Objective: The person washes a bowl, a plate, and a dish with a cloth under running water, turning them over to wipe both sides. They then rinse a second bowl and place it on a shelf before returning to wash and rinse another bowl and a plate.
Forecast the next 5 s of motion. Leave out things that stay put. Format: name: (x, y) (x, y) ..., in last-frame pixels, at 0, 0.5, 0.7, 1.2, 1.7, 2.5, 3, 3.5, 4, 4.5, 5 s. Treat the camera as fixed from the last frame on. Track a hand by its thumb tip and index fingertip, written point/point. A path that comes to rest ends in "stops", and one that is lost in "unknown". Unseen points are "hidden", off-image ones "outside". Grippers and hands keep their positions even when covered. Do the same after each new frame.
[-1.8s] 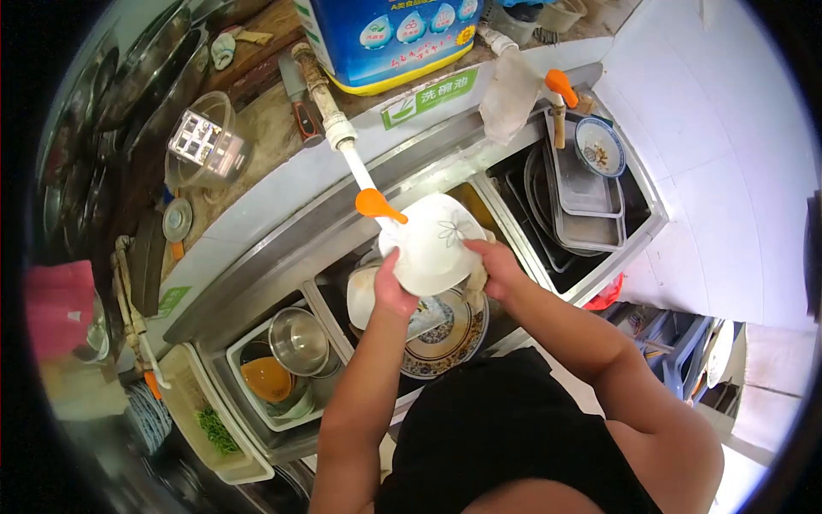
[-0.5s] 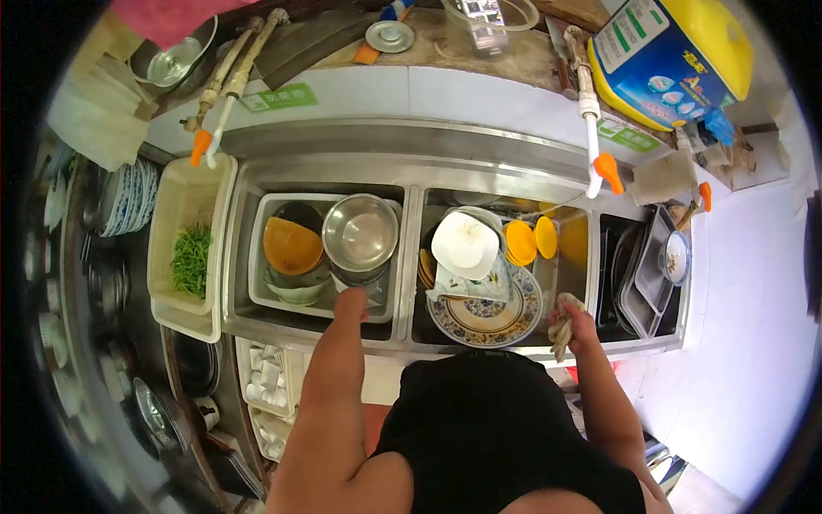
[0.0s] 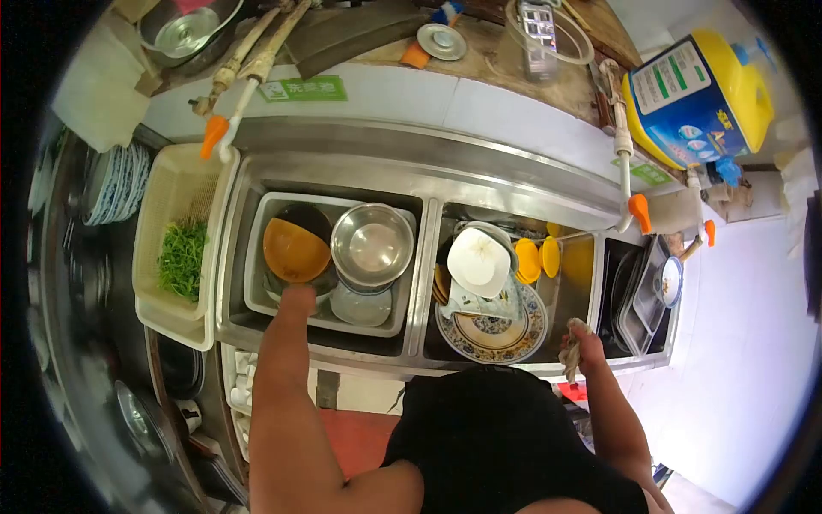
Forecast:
white square bowl with flower print: (478, 262) (478, 262) (478, 262) (478, 262) (478, 262) (478, 262) (478, 262) (478, 262) (487, 267) (546, 263) (557, 275)
pale green bowl: (303, 289) (302, 323) (289, 336) (128, 386) hidden hidden hidden hidden hidden hidden hidden
beige dishcloth: (572, 351) (555, 354) (559, 344) (528, 296) (457, 311) (463, 350) (550, 332) (506, 300) (538, 281) (569, 316) (571, 326)
left hand: (307, 304)/(305, 300) (296, 330)/(296, 312) (279, 349)/(280, 332) (131, 409)/(126, 399) unknown
right hand: (574, 327)/(571, 326) (560, 330)/(555, 329) (563, 318)/(557, 318) (536, 269)/(530, 267) (473, 280)/(469, 277) (488, 325)/(480, 324) (560, 302)/(555, 302) (502, 320)/(502, 308) (538, 277)/(533, 279) (571, 289)/(560, 280) (579, 302)/(569, 292)

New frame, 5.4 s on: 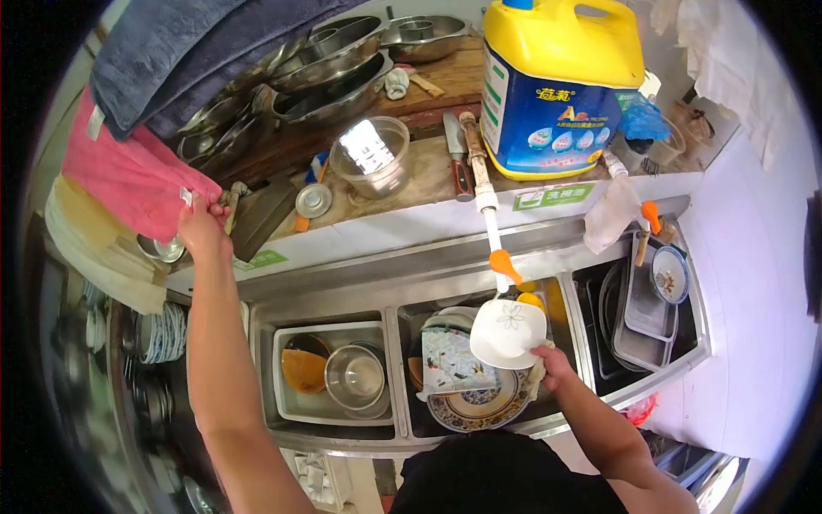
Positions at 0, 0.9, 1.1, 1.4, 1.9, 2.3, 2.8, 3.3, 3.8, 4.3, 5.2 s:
white square bowl with flower print: (509, 334) (513, 332) (509, 326) (502, 308) (511, 323) (508, 326) (505, 310) (502, 312) (500, 334) stops
beige dishcloth: (536, 375) (540, 373) (536, 368) (534, 355) (541, 370) (537, 369) (535, 353) (544, 357) (627, 174) outside (633, 161)
left hand: (196, 190)/(203, 194) (349, 143)/(334, 132) (332, 151)/(312, 140) (410, 292)/(390, 284) (371, 213)/(351, 196) (365, 161)/(359, 150) (325, 172)/(306, 163) (474, 333)/(483, 317) (481, 353)/(486, 335) (472, 344)/(475, 329) (477, 353)/(482, 337)
right hand: (533, 351)/(526, 342) (537, 350)/(529, 343) (534, 342)/(526, 335) (531, 327)/(522, 319) (538, 339)/(529, 333) (536, 342)/(527, 334) (534, 327)/(523, 318) (539, 330)/(535, 322) (643, 106)/(606, 113) outside (635, 83)/(616, 102)

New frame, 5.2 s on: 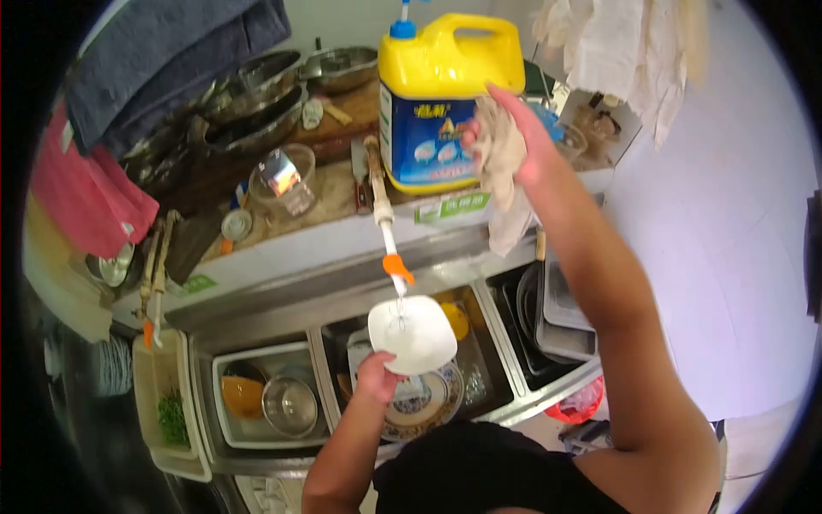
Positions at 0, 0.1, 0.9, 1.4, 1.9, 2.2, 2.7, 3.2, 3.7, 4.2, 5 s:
white square bowl with flower print: (411, 334) (415, 332) (405, 326) (397, 324) (410, 315) (416, 315) (402, 308) (400, 307) (398, 316) (399, 316) (406, 321)
beige dishcloth: (497, 154) (486, 239) (422, 323) (422, 306) (393, 328) (392, 317) (402, 325) (410, 323) (423, 312) (420, 332) (423, 299)
left hand: (390, 356)/(396, 341) (395, 352)/(400, 338) (390, 346)/(395, 331) (387, 350)/(384, 329) (394, 345)/(394, 323) (396, 347)/(402, 325) (385, 339)/(390, 315) (382, 334)/(391, 315) (380, 340)/(384, 317) (376, 334)/(389, 318) (388, 331)/(389, 321)
right hand: (494, 86)/(477, 106) (507, 192)/(483, 202) (413, 294)/(409, 301) (412, 308)/(412, 291) (402, 335)/(392, 315) (397, 334)/(388, 312) (408, 347)/(393, 328) (420, 341)/(406, 327) (424, 333)/(411, 318) (424, 353)/(411, 340) (424, 282)/(427, 276)

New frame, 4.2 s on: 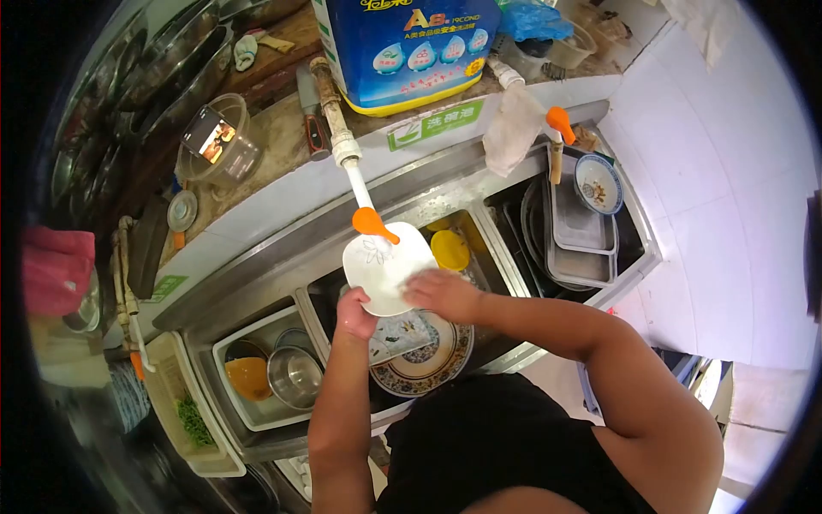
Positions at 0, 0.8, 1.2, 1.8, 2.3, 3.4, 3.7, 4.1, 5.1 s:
white square bowl with flower print: (389, 267) (398, 273) (398, 279) (401, 288) (399, 268) (396, 277) (405, 285) (379, 259) (402, 274)
beige dishcloth: (416, 285) (415, 242) (408, 262) (385, 268) (379, 276) (413, 259) (387, 263) (410, 276) (439, 259)
left hand: (366, 296)/(377, 270) (379, 290)/(378, 276) (393, 298)/(391, 280) (394, 293)/(392, 277) (353, 271)/(374, 265) (369, 292)/(372, 279) (374, 287)/(378, 276) (353, 280)/(366, 267) (353, 268)/(370, 260)
right hand: (425, 310)/(408, 298) (413, 223)/(415, 212) (387, 237)/(384, 222) (373, 265)/(375, 258) (383, 298)/(372, 281) (396, 239)/(406, 237) (372, 255)/(377, 253) (413, 260)/(421, 246) (421, 257)/(410, 255)

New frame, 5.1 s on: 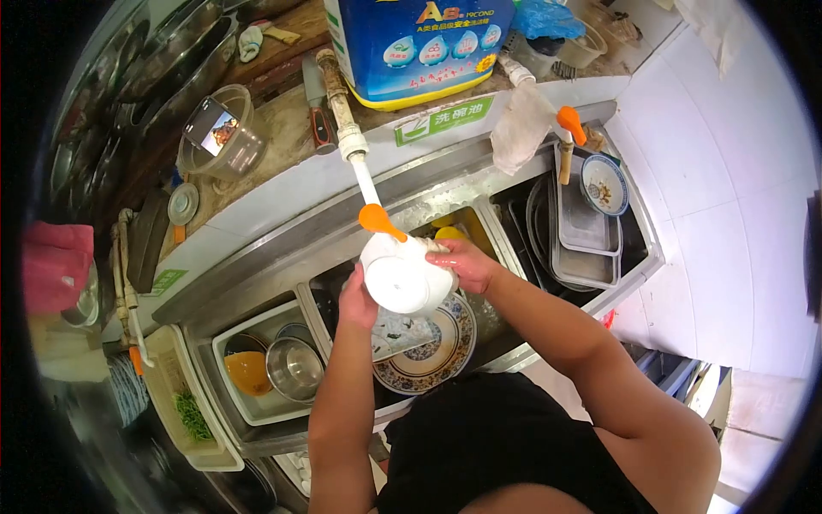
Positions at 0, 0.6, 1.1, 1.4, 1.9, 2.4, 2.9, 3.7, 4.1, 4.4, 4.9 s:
white square bowl with flower print: (406, 271) (389, 262) (400, 229) (427, 265) (416, 273) (401, 242) (411, 254) (433, 244) (397, 242) (419, 241) (396, 241)
beige dishcloth: (444, 257) (416, 285) (437, 269) (478, 289) (435, 286) (440, 281) (427, 300) (483, 291) (435, 294) (461, 300) (423, 300)
left hand: (356, 264)/(374, 256) (353, 224)/(369, 226) (357, 235)/(361, 230) (375, 233)/(393, 233) (398, 233)/(388, 224) (364, 250)/(369, 241) (405, 268)/(392, 249) (391, 243)/(394, 234) (387, 271)/(382, 259) (387, 255)/(388, 244) (392, 279)/(381, 259)
right hand: (427, 255)/(415, 252) (395, 249)/(393, 237) (437, 228)/(428, 217) (467, 265)/(453, 253) (422, 274)/(415, 264) (434, 251)/(427, 237) (426, 298)/(420, 290) (478, 256)/(464, 251) (433, 262)/(423, 255) (442, 268)/(433, 261) (416, 262)/(404, 264)

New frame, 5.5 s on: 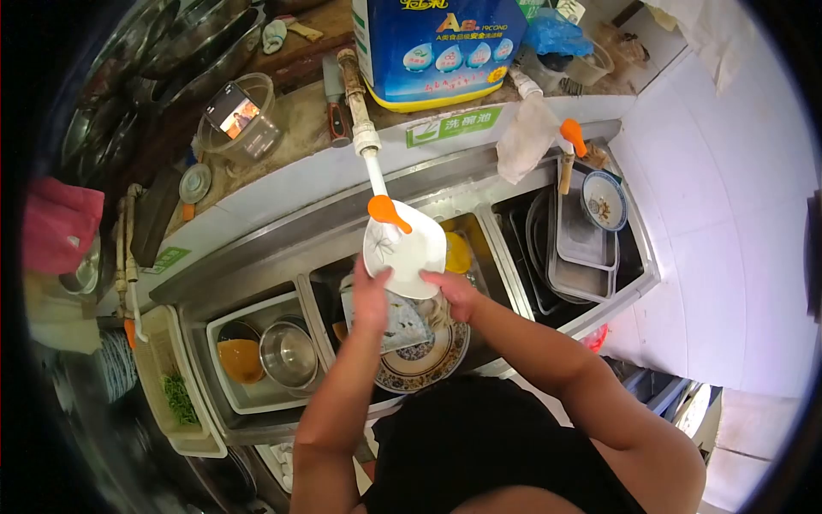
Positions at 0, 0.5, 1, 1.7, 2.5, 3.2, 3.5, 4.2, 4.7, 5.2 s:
white square bowl with flower print: (405, 249) (308, 328) (257, 397) (265, 391) (265, 391) (265, 391) (265, 391) (265, 391) (265, 391) hidden
stainless steel bowl: (289, 353) (289, 353) (289, 353) (289, 352) (272, 359) (206, 472) (133, 495) hidden hidden hidden
beige dishcloth: (438, 307) (475, 333) (482, 330) (483, 336) (490, 341) (465, 329) hidden hidden hidden hidden
left hand: (389, 268)/(382, 247) (288, 348)/(282, 339) (259, 404)/(252, 403) (287, 376)/(293, 379) (293, 380)/(308, 374) (236, 490)/(238, 483) (158, 508)/(156, 501) unknown
right hand: (422, 274)/(411, 278) (462, 308)/(458, 311) (470, 309)/(466, 311) (472, 317)/(469, 319) (481, 319)/(477, 323) (448, 310)/(442, 315) (425, 311)/(419, 315) (373, 309)/(369, 316) (358, 309)/(355, 318) (400, 303)/(391, 314)

